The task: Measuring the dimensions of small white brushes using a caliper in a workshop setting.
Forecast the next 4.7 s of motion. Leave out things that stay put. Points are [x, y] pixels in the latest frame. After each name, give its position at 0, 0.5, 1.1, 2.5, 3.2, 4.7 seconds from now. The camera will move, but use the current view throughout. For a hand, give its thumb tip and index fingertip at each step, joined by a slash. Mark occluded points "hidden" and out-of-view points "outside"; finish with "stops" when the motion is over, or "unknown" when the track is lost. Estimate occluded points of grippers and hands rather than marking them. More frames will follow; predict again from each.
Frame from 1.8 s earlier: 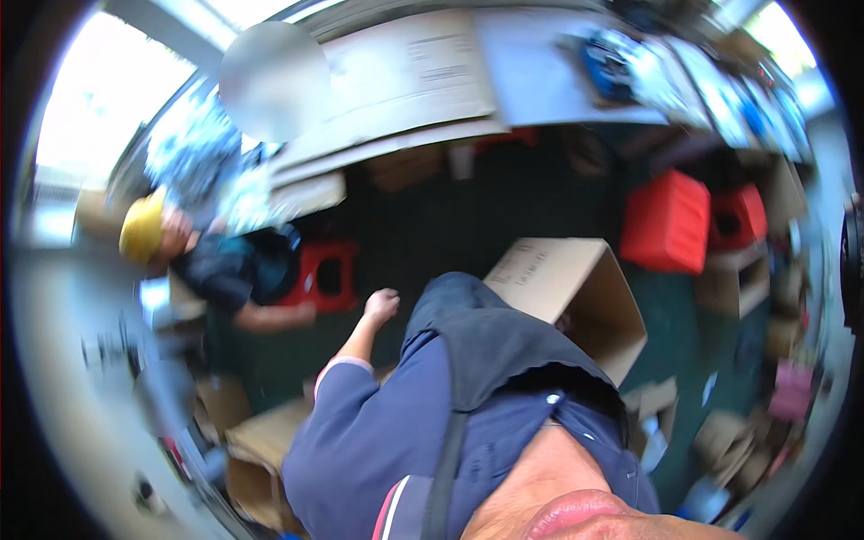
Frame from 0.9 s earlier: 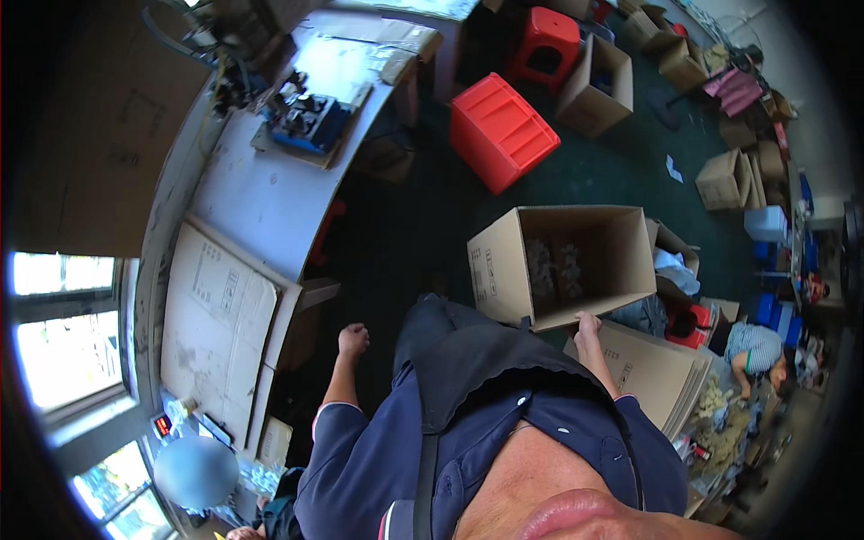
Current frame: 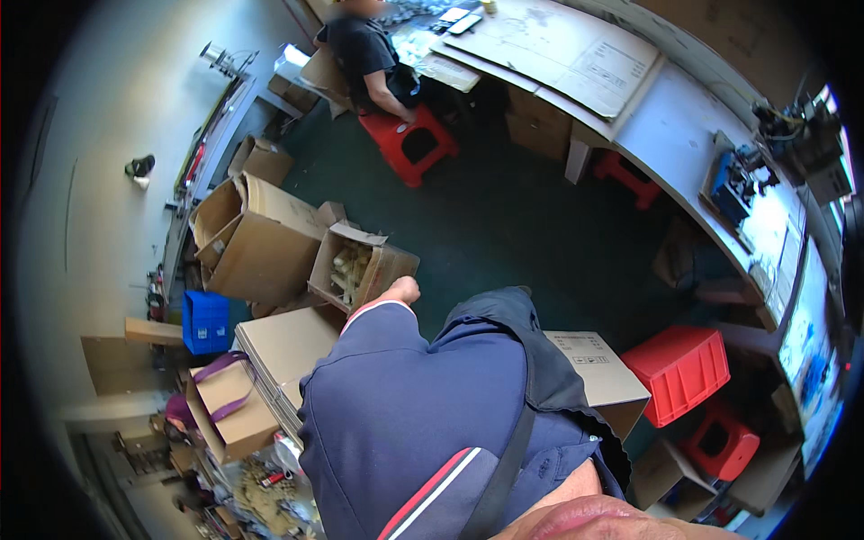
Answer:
open cardboard box with white brushes: [594, 378] [599, 364] [593, 378] outside outside hidden
left hand: [415, 294]/[412, 300] [434, 290]/[437, 289] [474, 261]/[478, 258] [641, 377]/[638, 378] unknown
right hand: [596, 363]/[593, 365] [597, 362]/[595, 364] [572, 383]/[571, 386] outside outside unknown

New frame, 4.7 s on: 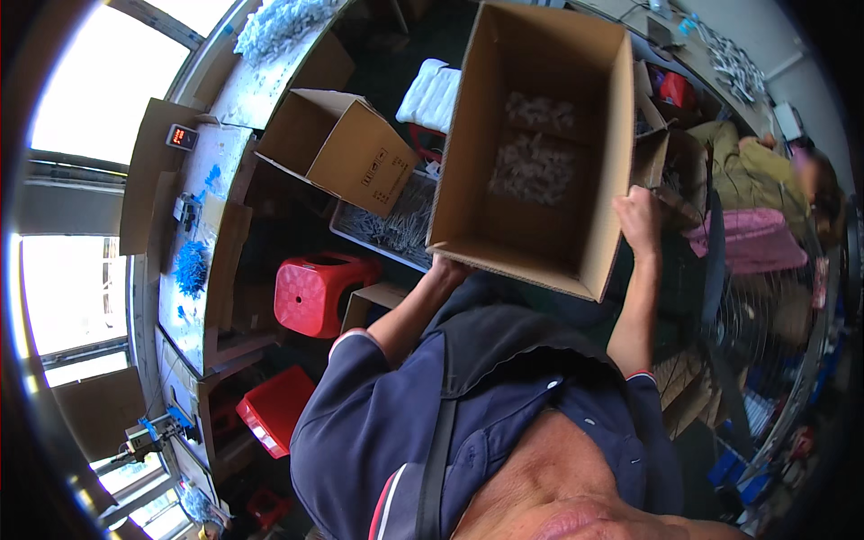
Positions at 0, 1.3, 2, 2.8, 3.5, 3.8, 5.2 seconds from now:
open cardboard box with white brushes: [535, 151] outside [550, 50] [545, 46] [525, 32] [496, 13] [365, 7]
red stool with white foam pad: [432, 105] [432, 105] [444, 103] [447, 63] [445, 32] stops
left hand: [449, 226]/[470, 225] [479, 54]/[506, 64] [446, 123]/[438, 138] [454, 33]/[448, 48] [470, 70]/[470, 72] [433, 46]/[445, 49] [351, 63]/[344, 54]
right hand: [619, 197]/[625, 206] outside [610, 6]/[605, 8] [630, 43]/[627, 46] [616, 48]/[615, 51] [586, 19]/[584, 23] [436, 47]/[439, 51]

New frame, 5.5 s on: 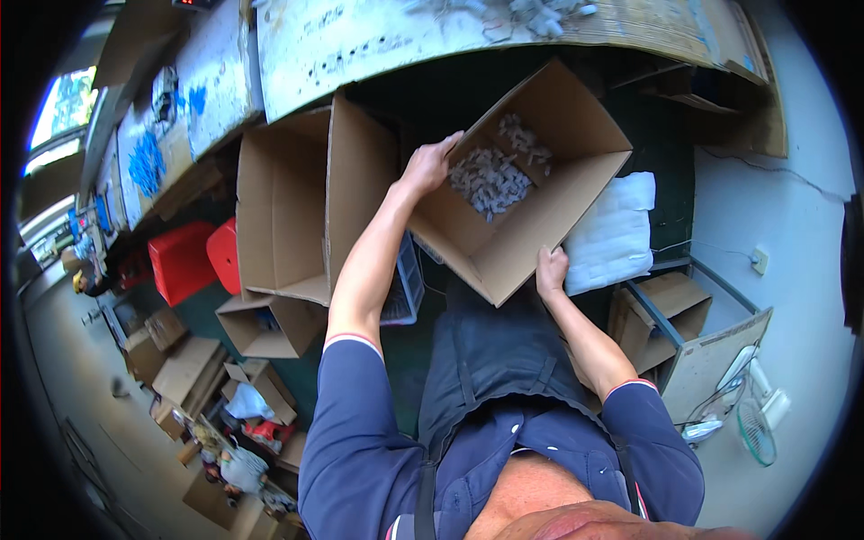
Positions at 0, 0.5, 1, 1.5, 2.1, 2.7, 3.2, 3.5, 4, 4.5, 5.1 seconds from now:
open cardboard box with white brushes: [516, 182] [531, 128] [492, 122] [461, 119] [462, 122] [478, 116] [478, 116] [478, 116] hidden hidden [469, 111]
red stool with white foam pad: [610, 232] [610, 232] [610, 232] [610, 232] [604, 218] [641, 184] hidden hidden hidden hidden hidden
left hand: [445, 152]/[463, 130] [448, 97]/[442, 81] [449, 182]/[445, 183] [461, 197]/[463, 198] [449, 189]/[450, 194] [442, 197]/[442, 195] [526, 222]/[523, 223] [546, 176]/[545, 178] [582, 151]/[581, 154] [535, 125]/[534, 127] [517, 149]/[516, 150]
right hand: [544, 246]/[544, 248] [546, 188]/[544, 193] [507, 173]/[505, 172] [497, 162]/[506, 161] [582, 265]/[577, 271] [643, 197]/[639, 201] [706, 86]/[706, 87] [695, 53]/[700, 58] [694, 58]/[702, 58] [691, 56]/[701, 57] [686, 34]/[689, 38]

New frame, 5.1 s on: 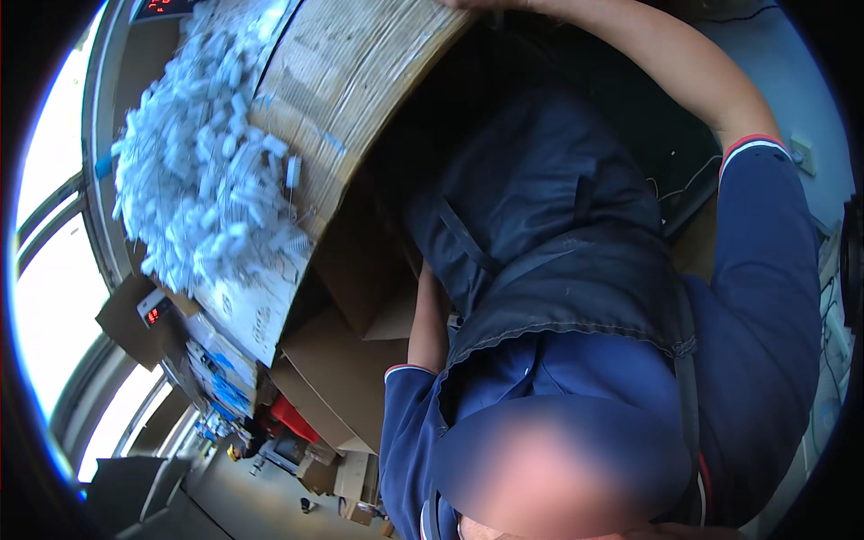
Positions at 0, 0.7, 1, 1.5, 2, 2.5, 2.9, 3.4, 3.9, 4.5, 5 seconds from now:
open cardboard box with white brushes: [371, 270] [389, 281] [358, 307] stops
small white brush with wire stem: [293, 171] [293, 171] [293, 171] [293, 171] [293, 171] [293, 171] [293, 171] [293, 171] [267, 108] outside outside
left hand: [442, 251]/[445, 246] [427, 230]/[430, 223] [310, 283]/[287, 295] [273, 164]/[221, 222] [263, 165]/[212, 216] [260, 158]/[209, 210] [271, 164]/[222, 205] [264, 246]/[251, 250] [299, 188]/[282, 184] [297, 106]/[279, 98] outside
right hand: outside outside outside outside outside outside outside [376, 31]/[386, 25] [289, 99]/[283, 103] outside outside

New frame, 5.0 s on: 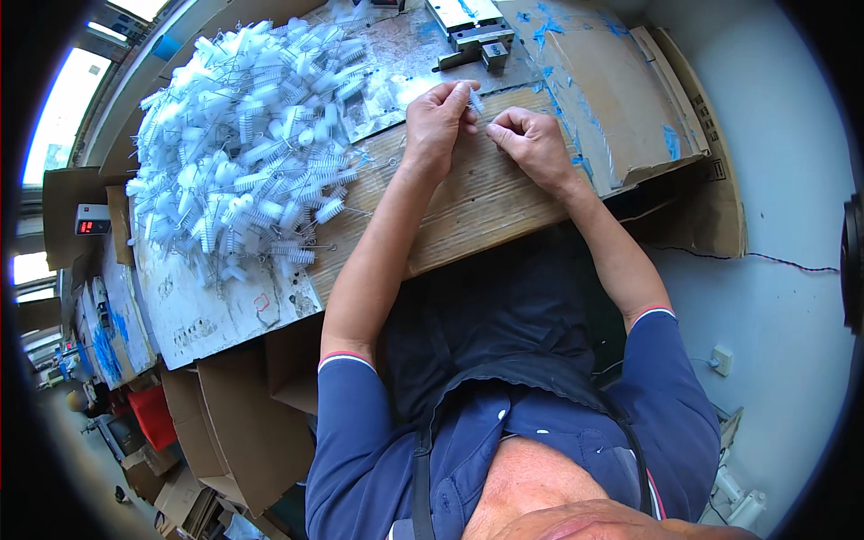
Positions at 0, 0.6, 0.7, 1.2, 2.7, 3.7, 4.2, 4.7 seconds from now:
small white brush with wire stem: [475, 103] [485, 65] [487, 64] [487, 61] [454, 84] [487, 62] stops
left hand: [468, 86]/[477, 86] [430, 85]/[421, 73] [427, 85]/[420, 73] [435, 87]/[429, 74] [462, 80]/[467, 91] [444, 82]/[439, 78] [447, 84]/[444, 79] [431, 83]/[414, 72]
right hand: [491, 127]/[493, 130] [492, 86]/[498, 92] [490, 81]/[495, 89] [490, 79]/[497, 90] [471, 127]/[481, 130] [497, 88]/[505, 100] stops

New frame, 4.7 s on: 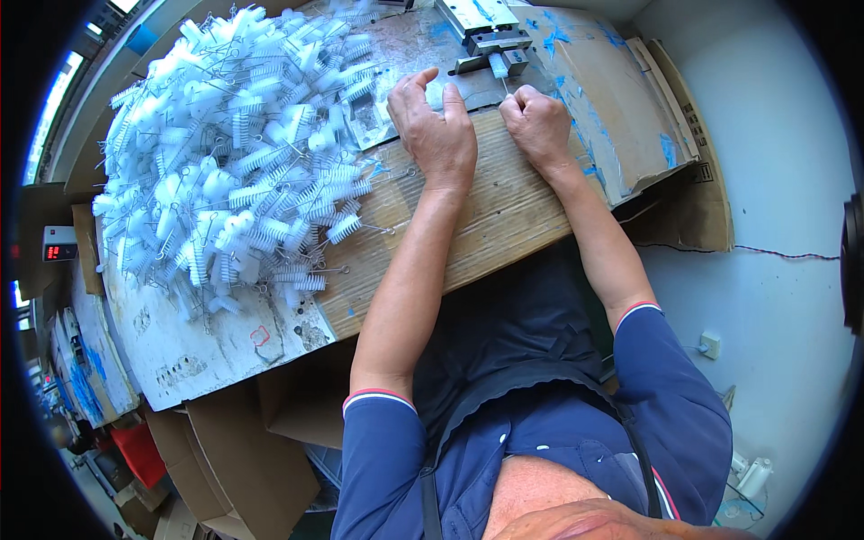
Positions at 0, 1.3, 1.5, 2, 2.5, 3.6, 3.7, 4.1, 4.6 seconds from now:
small white brush with wire stem: [498, 66] [499, 69] [494, 62] [488, 60] [480, 63] [483, 92] [481, 98] [469, 124] [327, 364]
left hand: [450, 87]/[433, 73] [456, 90]/[438, 75] [447, 88]/[425, 72] [445, 84]/[418, 63] [440, 80]/[433, 78] [455, 119]/[453, 113] [458, 120]/[457, 114] [462, 138]/[455, 132] [341, 382]/[334, 379]
right hand: [513, 95]/[517, 110] [504, 92]/[512, 105] [500, 81]/[510, 104] [502, 79]/[508, 102] [503, 76]/[505, 87] [489, 84]/[486, 84] [489, 88]/[489, 90] [478, 102]/[477, 116] [449, 136]/[450, 137]

